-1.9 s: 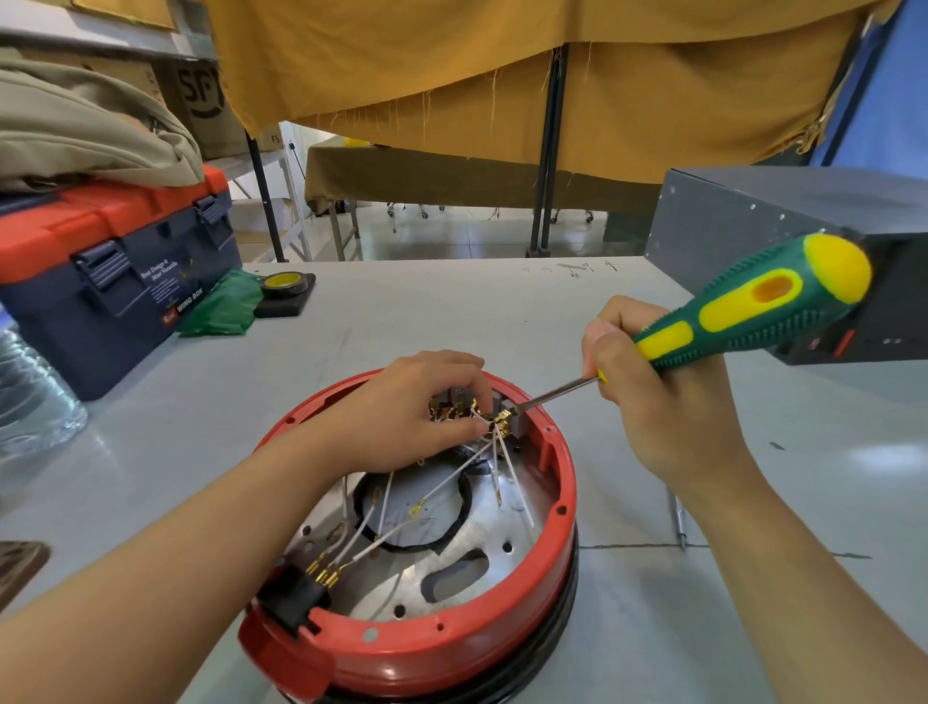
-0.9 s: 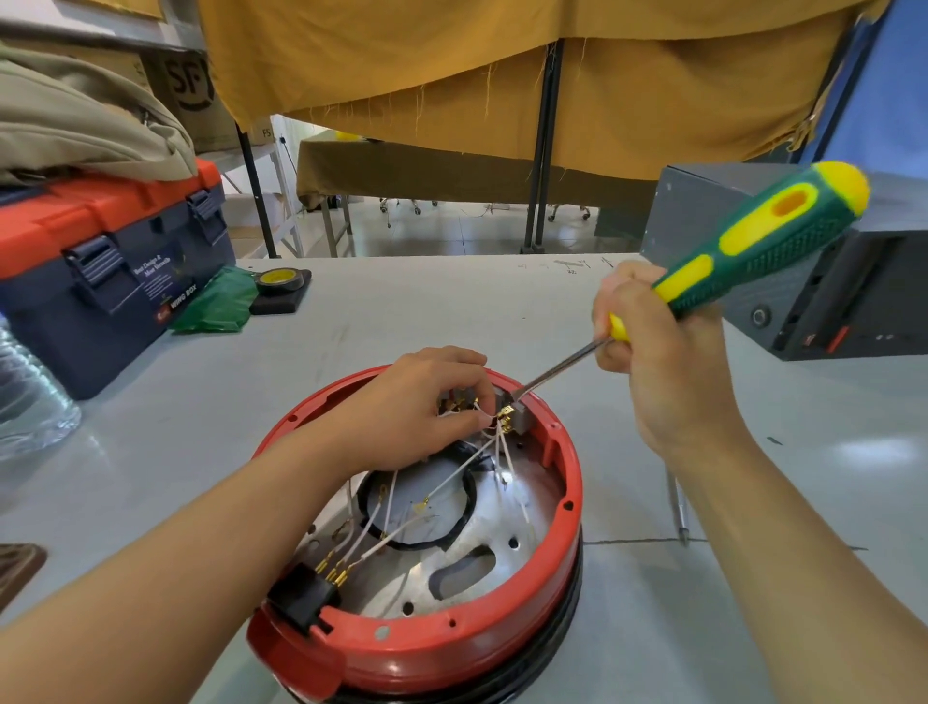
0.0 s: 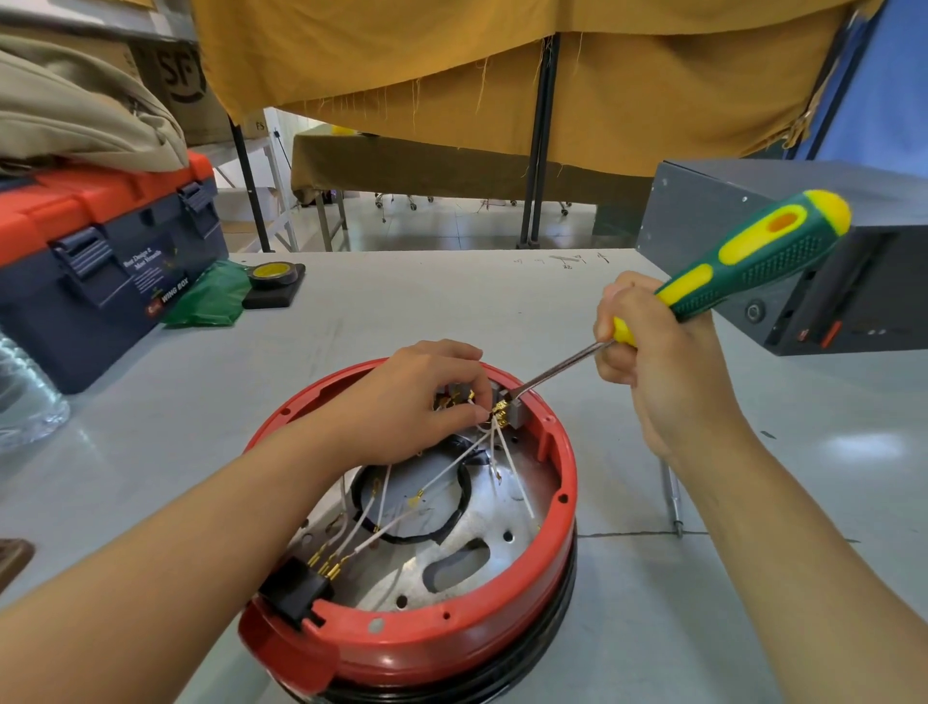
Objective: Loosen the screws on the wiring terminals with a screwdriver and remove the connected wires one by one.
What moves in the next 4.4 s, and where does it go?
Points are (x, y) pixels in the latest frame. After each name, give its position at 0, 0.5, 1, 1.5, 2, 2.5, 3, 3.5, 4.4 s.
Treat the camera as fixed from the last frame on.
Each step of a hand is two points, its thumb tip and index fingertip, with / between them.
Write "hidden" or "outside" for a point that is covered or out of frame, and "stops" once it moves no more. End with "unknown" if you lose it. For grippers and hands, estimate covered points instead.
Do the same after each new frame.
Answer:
green and yellow screwdriver: (679, 287) (686, 299) (686, 297) (691, 311) (691, 314) (678, 311) (689, 313) (689, 319) (573, 383)
white wire with brass terminals: (515, 472) (515, 473) (514, 473) (494, 484) (492, 481) (494, 483) (494, 481) (500, 485) (373, 350)
left hand: (489, 406)/(495, 412) (487, 409)/(493, 415) (490, 408)/(493, 415) (488, 407)/(490, 411) (487, 407)/(489, 413) (485, 407)/(488, 413) (485, 408)/(487, 412) (489, 417)/(490, 420) (311, 335)/(320, 319)
right hand: (605, 304)/(613, 335) (625, 311)/(632, 338) (611, 309)/(619, 347) (629, 311)/(634, 343) (631, 316)/(635, 345) (613, 316)/(618, 348) (629, 311)/(630, 345) (631, 311)/(632, 345) (507, 363)/(509, 375)

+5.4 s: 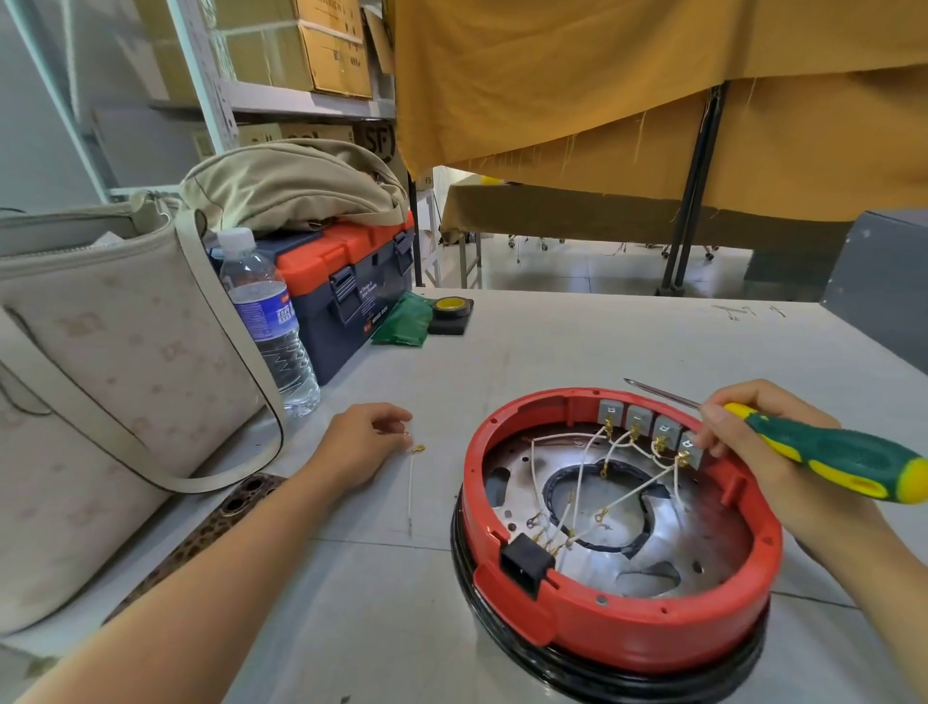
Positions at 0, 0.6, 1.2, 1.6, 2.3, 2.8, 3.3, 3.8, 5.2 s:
green and yellow screwdriver: (783, 438) (823, 422) outside (885, 404) (857, 413) (899, 390) (851, 426) (889, 393) (847, 427)
white wire with brass terminals: (410, 486) hidden hidden hidden (424, 462) stops
left hand: (410, 437)/(413, 419) (588, 440)/(579, 374) (603, 458)/(580, 385) (653, 478)/(656, 393) (650, 475)/(653, 391) (649, 474)/(661, 417) (646, 479)/(657, 435) (645, 481)/(660, 444) (658, 480)/(663, 435)
right hand: (701, 406)/(701, 414) (734, 391)/(733, 403) (836, 361)/(847, 414) (798, 377)/(803, 426) (787, 382)/(800, 433) (814, 378)/(819, 421) (779, 388)/(796, 437) (801, 390)/(808, 424) (766, 391)/(786, 432)

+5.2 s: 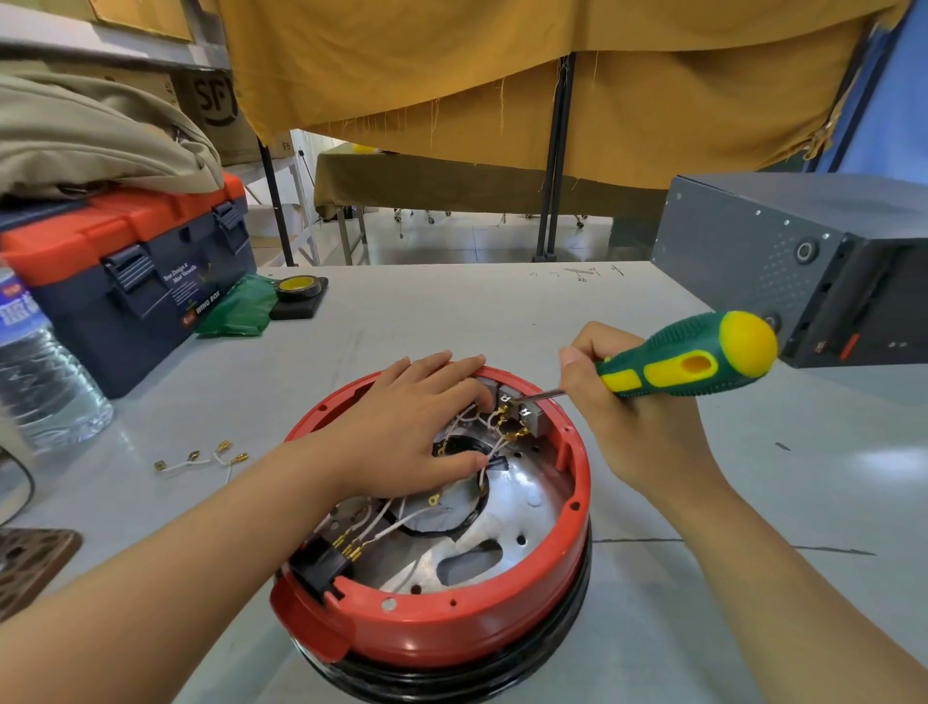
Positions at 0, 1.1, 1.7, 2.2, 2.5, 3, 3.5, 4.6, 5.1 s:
green and yellow screwdriver: (632, 377) (661, 356) (675, 347) (719, 335) (622, 370) (594, 388) (598, 388) (650, 356) (669, 337)
white wire with brass terminals: hidden (503, 456) (504, 456) (494, 449) (430, 406) (225, 436) (223, 495) hidden hidden
left hand: (489, 452)/(497, 404) (506, 419)/(488, 426) (508, 411)/(494, 429) (492, 407)/(490, 426) (438, 359)/(441, 381) (247, 397)/(249, 416) (248, 440)/(215, 476) (487, 431)/(461, 336) (507, 439)/(482, 345)
right hand: (566, 349)/(584, 390) (596, 337)/(602, 377) (607, 342)/(616, 376) (654, 308)/(648, 347) (561, 331)/(556, 369) (539, 348)/(532, 383) (542, 349)/(533, 384) (597, 321)/(598, 373) (613, 303)/(611, 366)

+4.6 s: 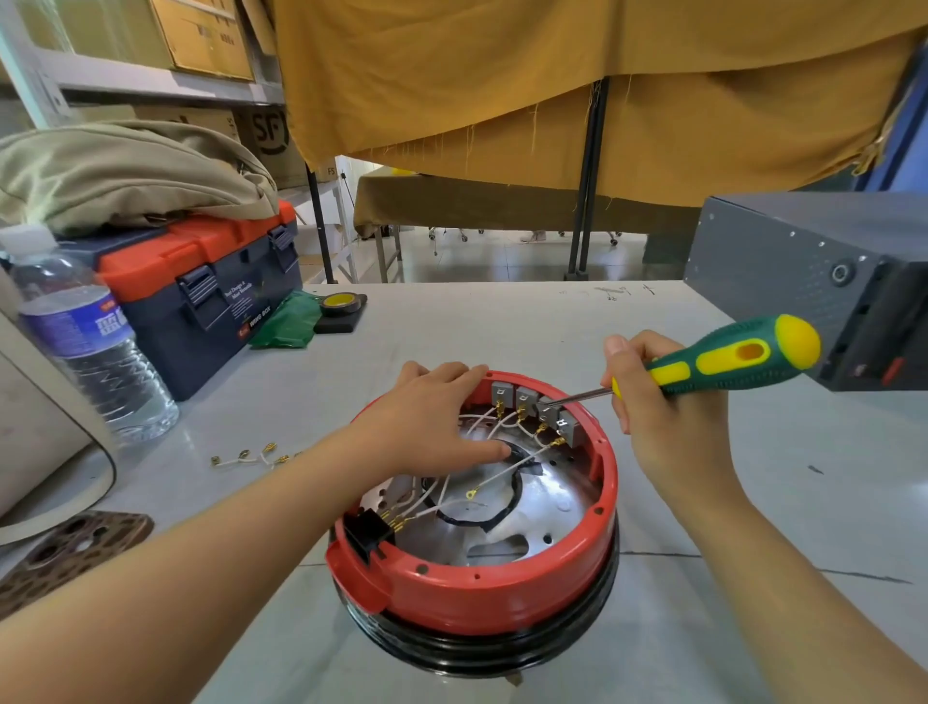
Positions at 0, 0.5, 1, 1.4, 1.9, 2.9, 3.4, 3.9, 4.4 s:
green and yellow screwdriver: (668, 375) (686, 357) (656, 377) (663, 376) (694, 356) (663, 379) (605, 405) (608, 404) (662, 380)
white wire with brass terminals: (489, 433) (489, 433) (489, 433) (495, 431) (495, 433) (472, 415) (297, 450) (300, 468) (300, 468)
left hand: (513, 441)/(490, 352) (532, 450)/(510, 361) (520, 433)/(516, 372) (514, 436)/(507, 431) (515, 432)/(509, 426) (493, 399)/(482, 409) (318, 427)/(311, 429) (326, 422)/(309, 435) (502, 431)/(479, 362)
right hand: (617, 340)/(619, 390) (631, 324)/(630, 383) (602, 346)/(615, 397) (606, 345)/(615, 396) (634, 336)/(635, 382) (610, 335)/(601, 369) (554, 373)/(553, 396) (561, 372)/(558, 397) (612, 343)/(600, 379)

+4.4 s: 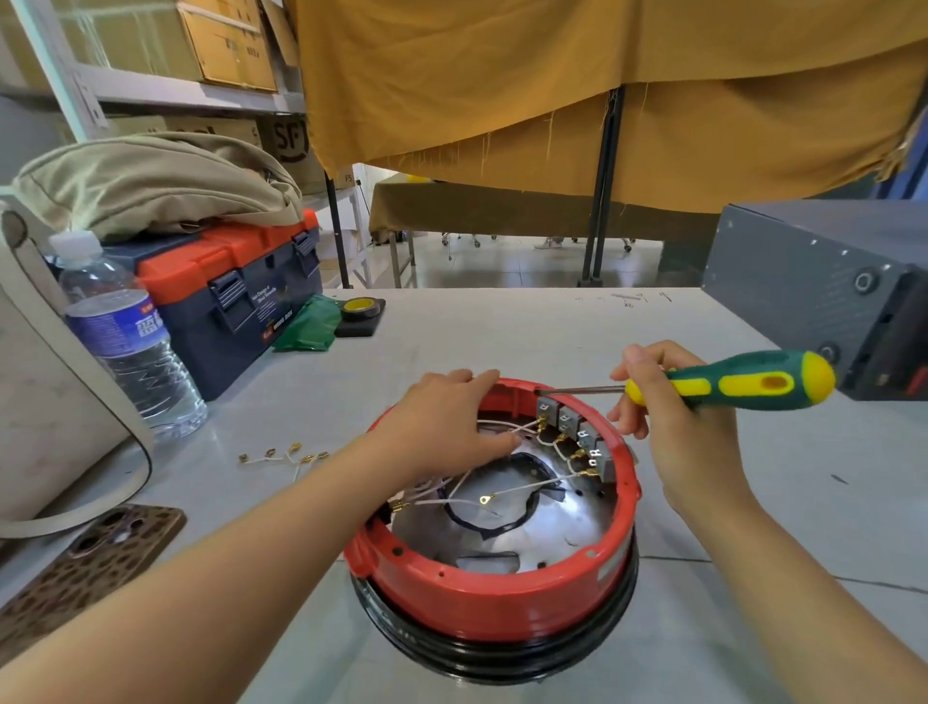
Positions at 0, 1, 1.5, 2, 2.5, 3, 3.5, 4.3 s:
green and yellow screwdriver: (684, 386) (681, 377) (703, 365) (727, 354) (710, 364) (715, 358) (720, 372) (642, 401)
white wire with brass terminals: (500, 438) (500, 438) (500, 438) (544, 441) (542, 442) (547, 446) (541, 426) (381, 429)
left hand: (523, 435)/(499, 366) (553, 454)/(538, 375) (542, 443)/(540, 412) (539, 441)/(531, 443) (540, 441)/(531, 447) (536, 443)/(526, 447) (530, 425)/(523, 431) (393, 399)/(394, 396)
right hand: (635, 349)/(621, 385) (624, 350)/(656, 403) (649, 341)/(657, 395) (672, 337)/(668, 387) (649, 342)/(663, 394) (656, 348)/(664, 394) (669, 332)/(650, 371) (587, 371)/(587, 387)

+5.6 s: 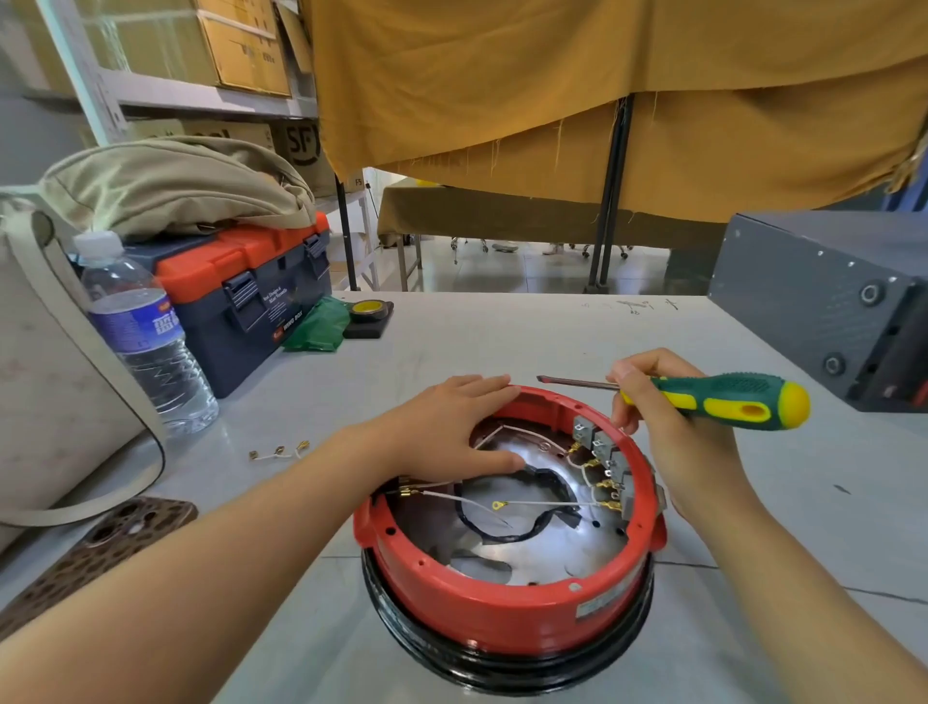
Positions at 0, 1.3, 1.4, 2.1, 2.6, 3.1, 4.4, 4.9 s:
green and yellow screwdriver: (674, 396) (688, 397) (682, 402) (665, 408) (691, 390) (698, 384) (698, 387) (702, 380)
round red and black cooker base: (509, 533) (492, 523) stops
left hand: (521, 456)/(524, 379) (538, 448)/(537, 376) (541, 448)/(535, 376) (537, 451)/(534, 374) (539, 455)/(539, 379) stops
right hand: (612, 363)/(614, 390) (634, 371)/(649, 408) (629, 377)/(640, 410) (612, 381)/(626, 413) (635, 372)/(652, 407) (640, 374)/(651, 406) stops

